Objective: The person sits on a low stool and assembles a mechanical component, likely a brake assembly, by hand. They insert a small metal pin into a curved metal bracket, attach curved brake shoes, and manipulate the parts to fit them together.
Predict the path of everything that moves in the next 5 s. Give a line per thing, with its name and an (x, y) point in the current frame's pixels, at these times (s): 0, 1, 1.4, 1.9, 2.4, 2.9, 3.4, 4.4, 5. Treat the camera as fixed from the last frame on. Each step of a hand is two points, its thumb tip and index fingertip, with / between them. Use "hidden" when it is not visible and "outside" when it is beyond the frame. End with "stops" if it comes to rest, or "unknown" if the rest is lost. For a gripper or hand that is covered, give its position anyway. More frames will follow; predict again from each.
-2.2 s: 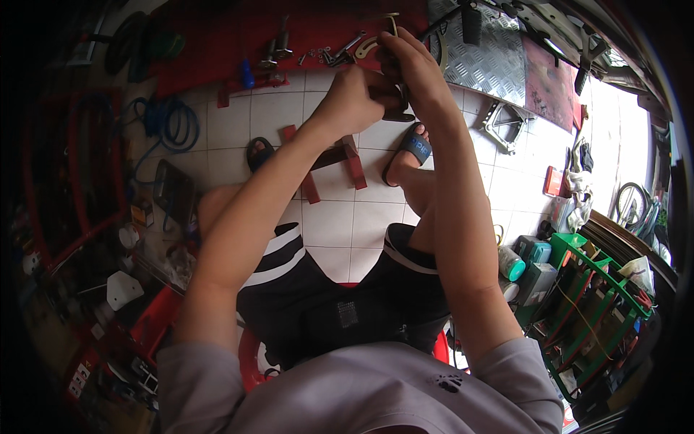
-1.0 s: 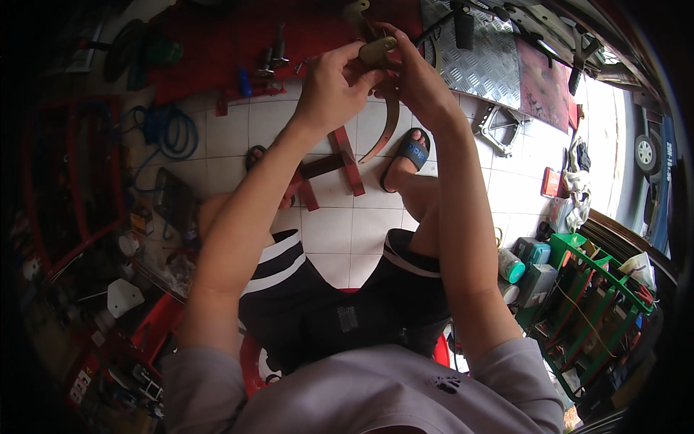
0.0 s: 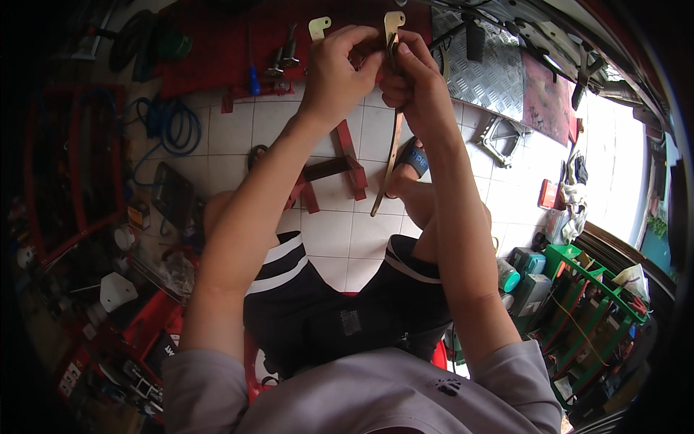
U-shaped brass-colored metal bracket: (363, 47) (390, 58) (385, 64) (367, 105) (367, 106) (371, 107) (382, 107) (392, 110) (396, 116)
long curved brass-colored metal arm: (396, 136) (433, 128) (431, 126) (423, 133) (425, 136) (427, 136) (426, 135) (441, 138) (468, 139)
left hand: (380, 52)/(382, 35) (390, 61)/(398, 56) (403, 64)/(409, 64) (417, 100)/(421, 85) (420, 100)/(420, 85) (420, 102)/(415, 90) (415, 101)/(415, 86) (385, 91)/(402, 84) (359, 67)/(366, 55)
right hand: (399, 47)/(391, 40) (410, 57)/(410, 40) (425, 62)/(413, 56) (457, 96)/(414, 69) (454, 98)/(409, 64) (451, 96)/(412, 67) (450, 96)/(411, 71) (437, 98)/(405, 70) (444, 107)/(415, 74)

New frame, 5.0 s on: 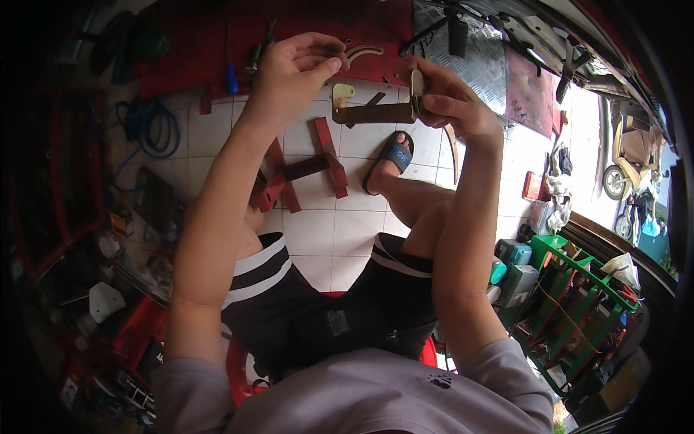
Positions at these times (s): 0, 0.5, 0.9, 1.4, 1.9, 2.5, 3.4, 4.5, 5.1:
U-shaped brass-colored metal bracket: (375, 113) (437, 99) (433, 89) (386, 61) (344, 52) (347, 53) (445, 59) (346, 87) (310, 54)
long curved brass-colored metal arm: (450, 135) (488, 93) (472, 83) (424, 58) (383, 116) (391, 152) (497, 134) (492, 138) (478, 113)
left hand: (337, 63)/(344, 50) (360, 83)/(358, 78) (374, 61)/(373, 61) (385, 71)/(384, 57) (343, 60)/(343, 35) (336, 57)/(342, 41) (349, 92)/(346, 92) (317, 65)/(321, 58) (279, 45)/(283, 44)
right hand: (425, 103)/(395, 69) (454, 99)/(449, 79) (436, 87)/(437, 72) (390, 71)/(385, 49) (354, 55)/(352, 51) (354, 58)/(355, 50) (458, 52)/(460, 48) (445, 56)/(422, 41) (526, 111)/(519, 105)

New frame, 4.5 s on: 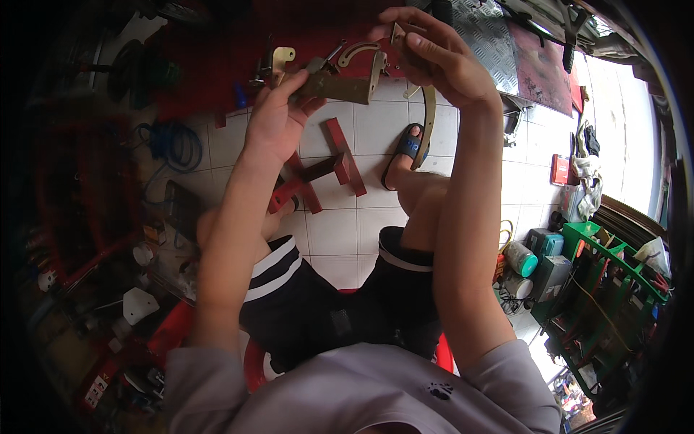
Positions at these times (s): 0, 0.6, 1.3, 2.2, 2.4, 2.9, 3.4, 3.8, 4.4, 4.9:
U-shaped brass-colored metal bracket: (331, 87) (296, 61) (310, 75) (318, 76) (310, 67) (222, 81) (203, 107) (264, 75) (309, 89) (325, 48)
long curved brass-colored metal arm: (429, 106) (425, 86) (420, 65) (415, 56) stops
left hand: (297, 72)/(303, 64) (266, 58)/(270, 56) (287, 58)/(293, 57) (292, 61)/(297, 59) (285, 56)/(293, 55) (199, 78)/(206, 74) (175, 90)/(181, 86) (226, 68)/(233, 63) (296, 59)/(302, 56) (293, 51)/(298, 37)
right hand: (411, 36)/(389, 28) (533, 86)/(525, 80) (459, 45)/(459, 48) (451, 48)/(456, 50) (439, 97)/(440, 97) (274, 176)/(272, 180) (253, 164)/(250, 158) (315, 62)/(309, 69) (314, 93)/(313, 80) (331, 55)/(330, 44)

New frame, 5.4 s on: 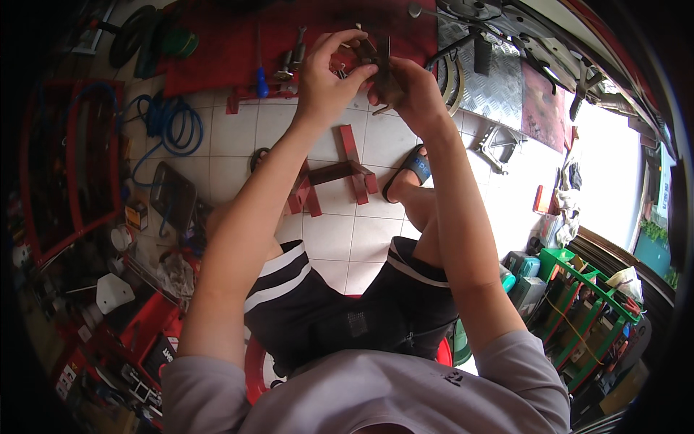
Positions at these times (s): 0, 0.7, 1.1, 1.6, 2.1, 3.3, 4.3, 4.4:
U-shaped brass-colored metal bracket: (383, 78) (380, 80) (376, 65) (403, 70) (393, 72) (376, 58) (380, 60) (381, 61)
left hand: (370, 68)/(367, 41) (371, 57)/(364, 51) (357, 60)/(365, 49) (389, 72)/(394, 57) (380, 71)/(379, 64) (372, 62)/(372, 59) (359, 66)/(359, 58) (362, 68)/(362, 58)
right hand: (396, 58)/(368, 65) (392, 54)/(374, 59) (392, 55)/(383, 53) (403, 57)/(387, 59) stops

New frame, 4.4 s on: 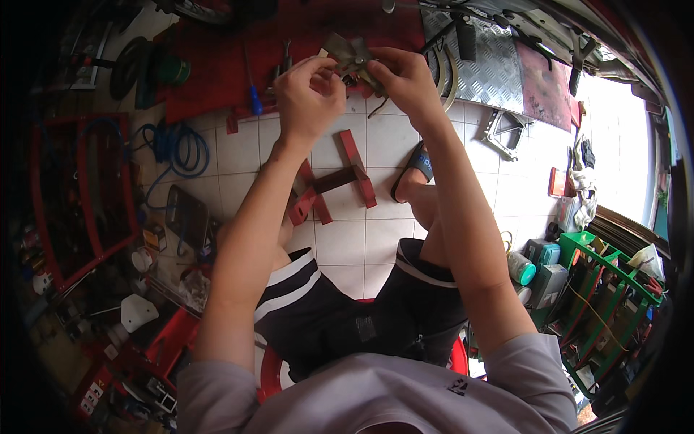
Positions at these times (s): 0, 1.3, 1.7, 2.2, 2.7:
U-shaped brass-colored metal bracket: (356, 65) (361, 88) (356, 91) stops
left hand: (337, 76)/(335, 65) (353, 84)/(345, 87) (351, 85)/(342, 89) (354, 87)/(344, 92) (354, 87)/(348, 93)
right hand: (371, 66)/(366, 57) (369, 82)/(362, 81) (366, 89)/(362, 90) stops

